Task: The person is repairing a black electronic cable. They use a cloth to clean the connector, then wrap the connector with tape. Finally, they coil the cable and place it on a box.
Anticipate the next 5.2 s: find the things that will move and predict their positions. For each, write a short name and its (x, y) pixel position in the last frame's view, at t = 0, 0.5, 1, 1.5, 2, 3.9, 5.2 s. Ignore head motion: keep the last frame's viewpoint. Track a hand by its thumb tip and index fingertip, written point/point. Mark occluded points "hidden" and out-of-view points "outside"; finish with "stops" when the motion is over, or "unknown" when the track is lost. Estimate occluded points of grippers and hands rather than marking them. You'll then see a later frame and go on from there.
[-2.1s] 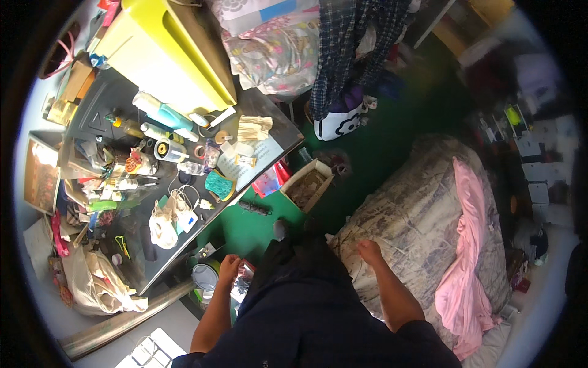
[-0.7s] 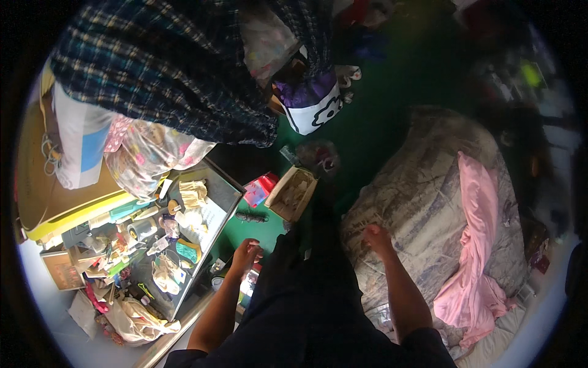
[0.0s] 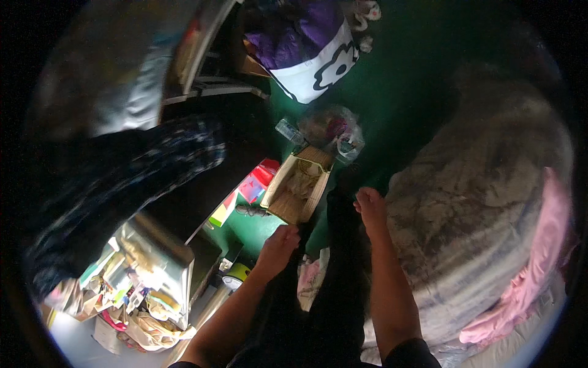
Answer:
translucent plastic bag: (333, 132) (340, 128) (342, 124) (341, 125) (340, 122) (328, 123) (436, 193)
small clear plastic bottle: (289, 132) (289, 132) (289, 132) (289, 132) (289, 132) (278, 127) (278, 248)
coiled pink and blue cord: (338, 124) (338, 124) (342, 131) (328, 133) (344, 136) hidden hidden
left hand: (294, 237)/(294, 233) (325, 134)/(321, 130) (337, 136)/(333, 123) (320, 135)/(320, 129) (334, 140)/(336, 131) (287, 131)/(285, 129) (266, 275)/(264, 249)
right hand: (359, 194)/(359, 190) (344, 160)/(349, 151) (361, 148)/(363, 146) (363, 146)/(368, 143) (356, 148)/(357, 145) (352, 141)/(354, 138) (456, 221)/(454, 220)

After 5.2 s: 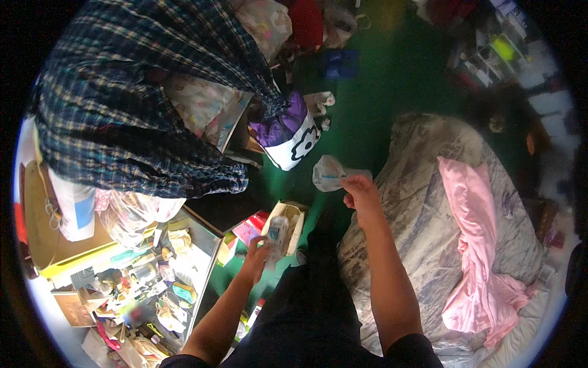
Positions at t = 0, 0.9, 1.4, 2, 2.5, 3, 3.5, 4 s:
translucent plastic bag: (333, 174) (356, 117) (414, 26) (445, 16) outside outside outside outside
small clear plastic bottle: (276, 237) (254, 230) (304, 115) (360, 2) outside outside outside outside
left hand: (269, 248)/(267, 238) (250, 236)/(240, 229) (305, 115)/(295, 111) (357, 2)/(350, 4) outside outside outside outside
right hand: (344, 182)/(346, 184) (383, 119)/(378, 119) (447, 37)/(445, 37) (468, 23)/(467, 25) outside outside outside outside

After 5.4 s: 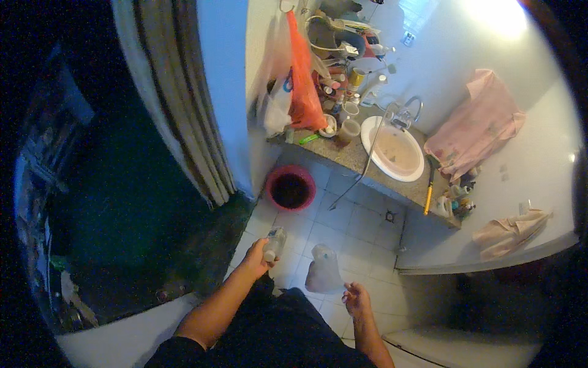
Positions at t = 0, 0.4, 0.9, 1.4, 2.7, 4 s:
translucent plastic bag: (323, 271) (332, 243) (334, 241) (335, 212) (158, 219) (87, 244)
small clear plastic bottle: (274, 244) (308, 184) (333, 155) (335, 142) hidden hidden
left hand: (265, 239)/(270, 242) (300, 179)/(308, 184) (324, 147)/(332, 150) (326, 150)/(332, 161) (197, 300)/(203, 305) (110, 281)/(113, 280)
right hand: (355, 284)/(352, 285) (355, 270)/(352, 272) (366, 251)/(362, 253) (363, 225)/(362, 228) (178, 189)/(178, 194) (87, 229)/(90, 230)

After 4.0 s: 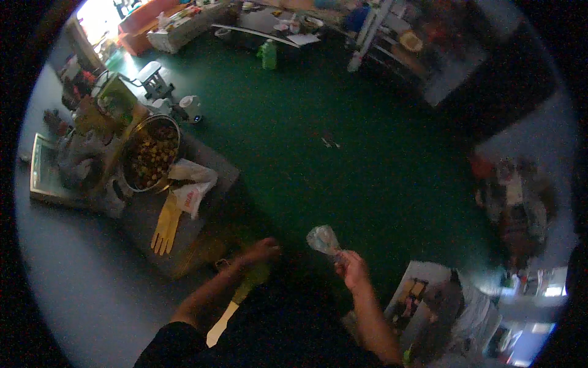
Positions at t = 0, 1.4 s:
translucent plastic bag: (323, 241) (277, 204)
left hand: (276, 251)/(278, 247) (274, 214)/(276, 214)
right hand: (345, 252)/(342, 251) (379, 205)/(381, 205)

